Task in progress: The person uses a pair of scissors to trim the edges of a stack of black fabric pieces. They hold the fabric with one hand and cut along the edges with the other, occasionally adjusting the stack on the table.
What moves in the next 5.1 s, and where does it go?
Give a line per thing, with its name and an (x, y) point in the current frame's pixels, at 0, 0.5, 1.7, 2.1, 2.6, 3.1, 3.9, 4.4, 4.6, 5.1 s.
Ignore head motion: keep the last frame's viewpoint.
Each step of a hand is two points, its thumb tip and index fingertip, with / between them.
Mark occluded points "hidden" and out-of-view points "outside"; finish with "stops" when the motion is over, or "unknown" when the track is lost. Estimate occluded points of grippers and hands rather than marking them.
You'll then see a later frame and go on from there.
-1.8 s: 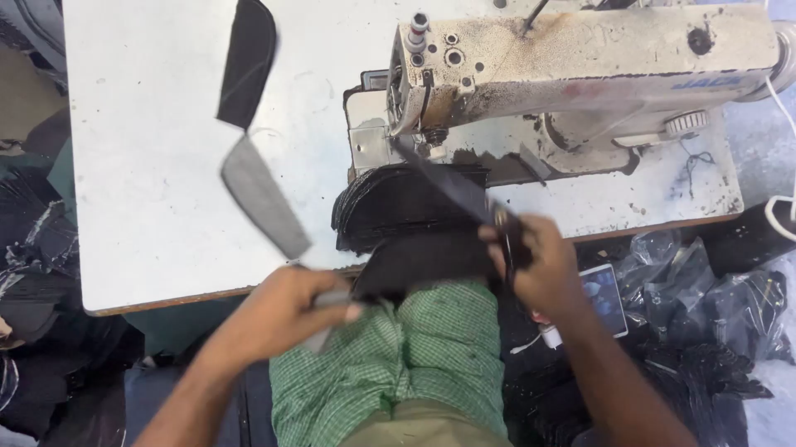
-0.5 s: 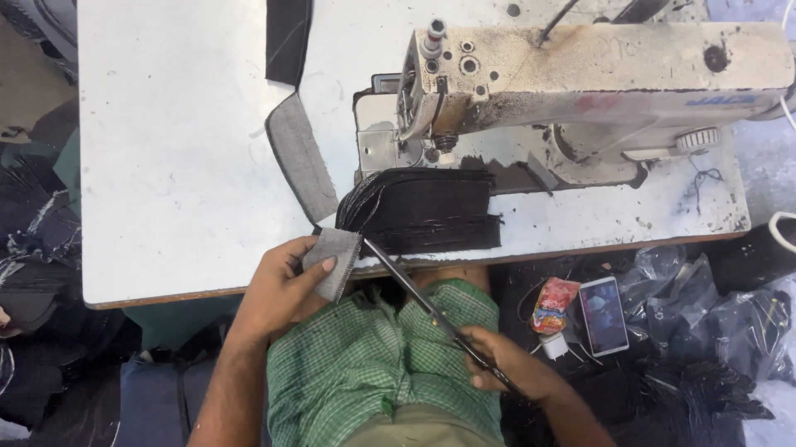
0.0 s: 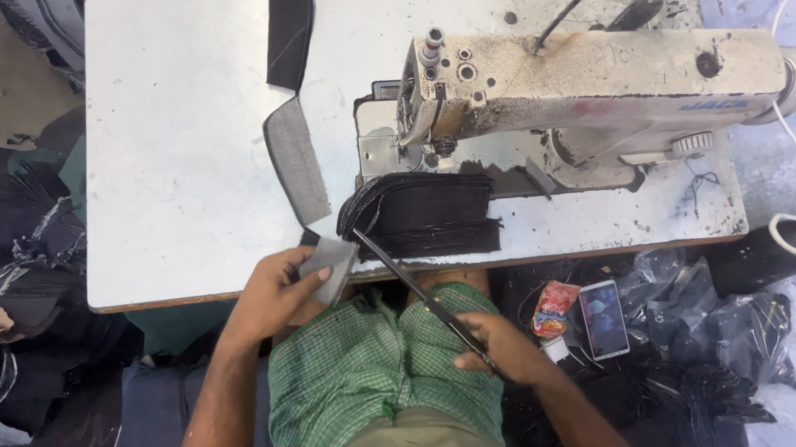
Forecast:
large tailor scissors: (433, 308) (373, 296) (362, 178) (408, 240) (407, 302) (389, 283) (477, 265) (467, 266) stops
thick stack of black fabric pieces: (420, 215) (420, 215) (420, 215) (420, 215) (420, 215) (420, 215) (429, 240) (441, 249) (440, 254) (339, 269)
curved black and grey fabric piece: (331, 264) (345, 311) (425, 192) (430, 196) (430, 196) (430, 196) hidden hidden hidden hidden
curved black and grey fabric piece: (296, 161) (288, 177) (311, 247) (331, 256) (333, 257) (390, 337) (397, 305) (383, 323) (379, 325) (387, 322)
curved black and grey fabric piece: (289, 42) (285, 45) (289, 141) (289, 166) (289, 166) (323, 222) (323, 197) stops
left hand: (326, 275)/(330, 262) (309, 297)/(319, 274) (324, 256)/(317, 253) (322, 247)/(319, 245) (321, 252)/(319, 251) (379, 317)/(376, 304) (414, 240)/(381, 220) (441, 251)/(419, 255) (438, 259)/(422, 251) (324, 296)/(327, 240)
right hand: (454, 367)/(439, 328) (398, 355)/(402, 306) (406, 209)/(413, 178) (419, 311)/(427, 259) (432, 366)/(425, 332) (397, 350)/(406, 308) (433, 309)/(447, 292) (423, 309)/(424, 282) (425, 308)/(424, 284) (428, 322)/(432, 293)

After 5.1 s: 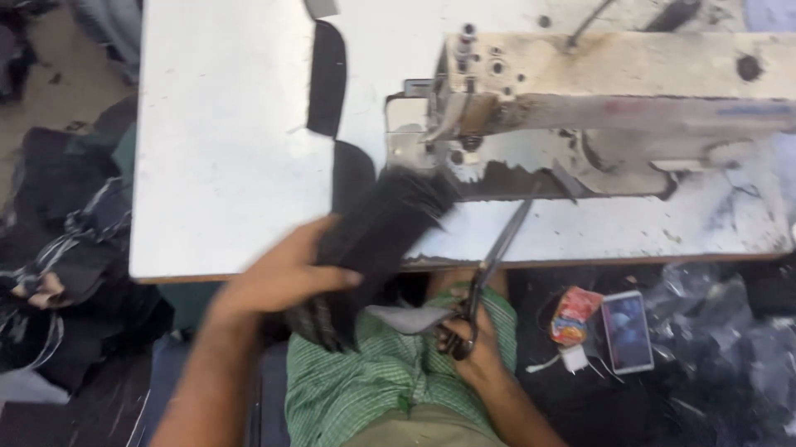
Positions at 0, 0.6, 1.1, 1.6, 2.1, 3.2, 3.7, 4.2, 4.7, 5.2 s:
large tailor scissors: (485, 271) (489, 273) (501, 285) (589, 245) (561, 235) (434, 322) (429, 311) (431, 317) (384, 253) (347, 306)
thick stack of black fabric pieces: (371, 255) (210, 159) stops
curved black and grey fabric piece: (408, 318) (412, 316) (417, 320) (432, 321) (442, 233) stops
curved black and grey fabric piece: (352, 176) (352, 176) (352, 176) (337, 251) (361, 218) (357, 257) (359, 257) (350, 260) (366, 296) (374, 354)
curved black and grey fabric piece: (327, 78) (327, 78) (327, 78) (327, 78) (327, 78) (327, 78) (327, 78) (327, 78) (327, 78) (340, 189)
left hand: (352, 283)/(358, 232) (215, 156)/(153, 134) (311, 242)/(285, 181) (389, 364)/(396, 277) (389, 234)/(377, 245) (362, 261)/(358, 256) (368, 264)/(363, 256) (354, 263)/(352, 261) (356, 372)/(363, 360) (343, 286)/(346, 262)
right hand: (448, 322)/(454, 295) (449, 322)/(456, 294) (455, 343)/(468, 311) (509, 307)/(530, 276) (502, 264)/(528, 248) (461, 386)/(442, 356) (442, 368)/(434, 344) (440, 368)/(437, 351) (389, 342)/(396, 303) (391, 359)/(395, 310)

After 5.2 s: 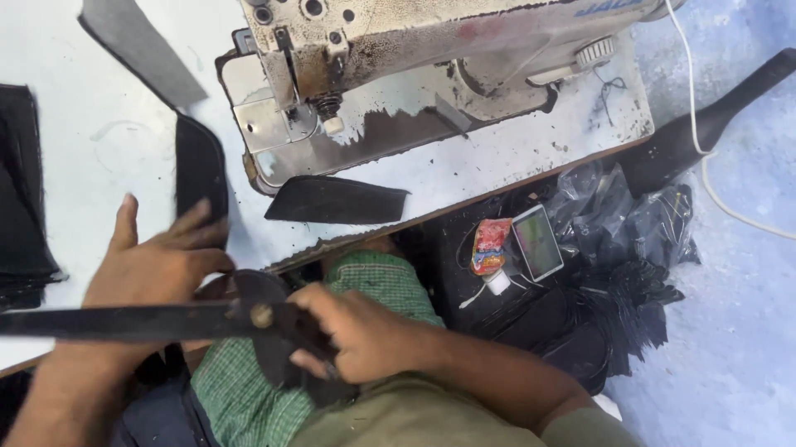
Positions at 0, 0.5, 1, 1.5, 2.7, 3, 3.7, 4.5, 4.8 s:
large tailor scissors: (230, 319) (353, 157) (293, 200) (255, 211) (259, 221) (257, 230) (303, 258) (351, 294) (315, 269)
curved black and grey fabric piece: (284, 354) (335, 212) (348, 199) (359, 188) (340, 193) stops
curved black and grey fabric piece: (200, 176) (253, 274) (252, 232) (245, 289) (220, 279) (215, 287) (215, 281) (229, 272) (216, 296)
curved black and grey fabric piece: (143, 52) (188, 160) (179, 180) stops
left hand: (227, 293)/(222, 265) (272, 248)/(268, 249) (274, 222)/(263, 229) (256, 300)/(243, 301) (223, 265)/(221, 269) (217, 267)/(217, 267) (225, 271)/(221, 265) (232, 278)/(227, 267) (220, 320)/(224, 304)
right hand: (298, 358)/(291, 304) (393, 204)/(404, 175) (378, 218)/(360, 188) (350, 222)/(331, 192) (350, 214)/(330, 192) (339, 217)/(327, 200) (355, 328)/(350, 271) (377, 340)/(371, 316) (355, 340)/(359, 290)

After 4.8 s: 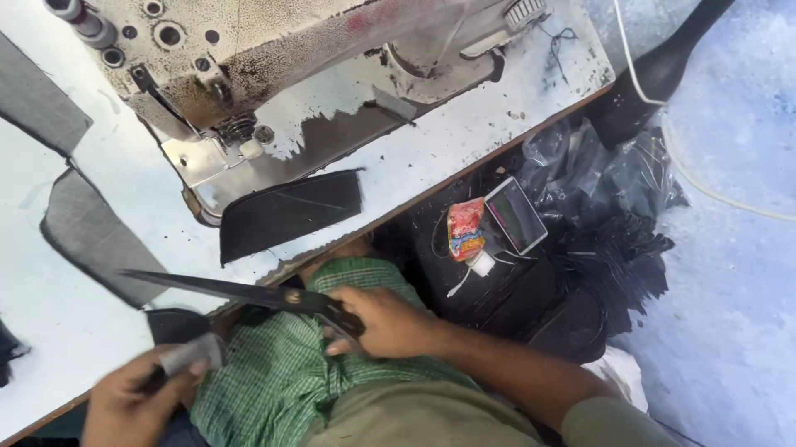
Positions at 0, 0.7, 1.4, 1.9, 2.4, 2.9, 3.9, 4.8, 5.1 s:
large tailor scissors: (274, 297) (212, 340) (247, 198) (180, 242) (176, 249) (345, 316) (192, 283) (166, 272) (157, 247)
curved black and grey fabric piece: (187, 345) (217, 366) (272, 227) (286, 211) (281, 218) (277, 220) (277, 220) hidden hidden
curved black and grey fabric piece: (99, 238) (123, 273) (146, 307) (209, 325) (199, 330) (187, 336) (218, 353) (280, 216) (279, 221)
curved black and grey fabric piece: (40, 99) (57, 160) (70, 205) (70, 205) (70, 205) (70, 205) (116, 239) (175, 276) (195, 339)
curved black and grey fabric piece: hidden hidden (5, 124) (5, 124) (5, 124) (5, 124) (5, 124) (5, 124) (68, 222)
right hand: (330, 360)/(327, 307) (299, 399)/(285, 334) (338, 196)/(319, 174) (288, 241)/(266, 216) (289, 256)/(263, 220) (395, 366)/(376, 331) (270, 361)/(256, 303) (287, 239)/(260, 217) (275, 246)/(245, 215)

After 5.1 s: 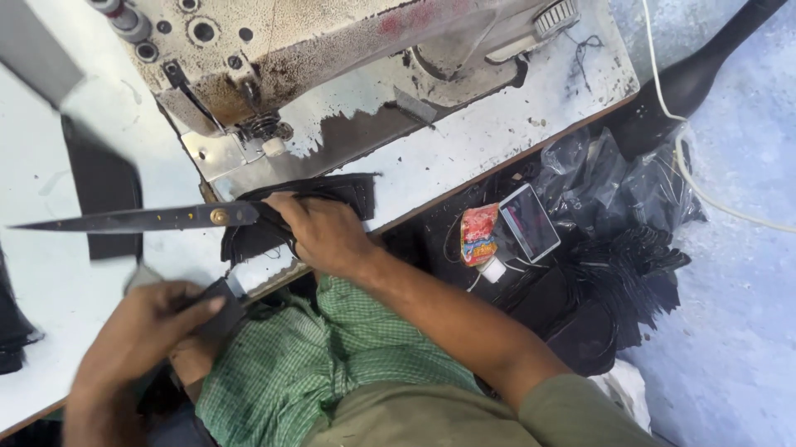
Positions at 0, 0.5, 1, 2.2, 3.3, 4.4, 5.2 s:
large tailor scissors: (187, 219) (220, 249) (349, 302) (333, 257) (210, 210) (340, 285) (359, 233)
curved black and grey fabric piece: (214, 313) (219, 303) (220, 302) (267, 331) (298, 195) (292, 199) (292, 199)
curved black and grey fabric piece: (103, 186) (128, 236) (128, 236) (142, 233) (216, 293) (205, 306) (295, 321)
curved black and grey fabric piece: (35, 56) (35, 56) (35, 56) (35, 56) (35, 56) (35, 56) outside
curved black and grey fabric piece: hidden hidden hidden hidden (13, 76) (13, 76) (40, 178)
left hand: (224, 302)/(213, 312) (209, 301)/(218, 296) (211, 301)/(221, 296) (233, 354)/(228, 327) (233, 285)/(229, 271) (212, 313)/(214, 301) (223, 353)/(227, 337)
right hand: (298, 229)/(272, 196) (308, 276)/(302, 230) (398, 368)/(379, 315) (328, 319)/(333, 260) (310, 220)/(282, 186) (376, 345)/(367, 311) (375, 319)/(372, 258)

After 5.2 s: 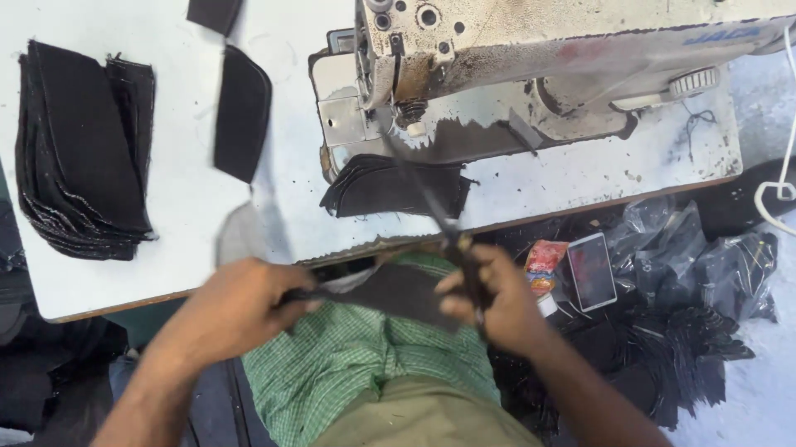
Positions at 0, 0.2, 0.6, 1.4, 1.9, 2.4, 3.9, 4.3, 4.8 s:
large tailor scissors: (448, 233) (419, 161) (381, 171) (311, 171) (412, 284) (393, 281) (301, 178) (313, 169) (410, 294)
curved black and grey fabric piece: (392, 293) (394, 199) (394, 195) (404, 195) (399, 195) (399, 195) hidden hidden hidden
curved black and grey fabric piece: (239, 236) (319, 243) (286, 197) (320, 254) (318, 260) (321, 263) (399, 185) (397, 188) (396, 191)
curved black and grey fabric piece: (243, 114) (281, 129) (260, 150) (260, 150) (260, 150) (260, 150) (305, 199) (302, 251) (306, 255)
left hand: (313, 305)/(315, 293) (351, 228)/(343, 237) (343, 192)/(331, 210) (314, 254)/(309, 252) (316, 252)/(319, 255) (313, 266)/(312, 267) (337, 217)/(324, 219) (305, 250)/(295, 250) (307, 253)/(302, 253)
right hand: (444, 315)/(452, 259) (454, 204)/(477, 176) (454, 192)/(440, 159) (389, 211)/(380, 172) (448, 357)/(437, 305) (421, 345)/(417, 307) (390, 206)/(372, 168) (374, 208)/(379, 171) (442, 359)/(430, 314)

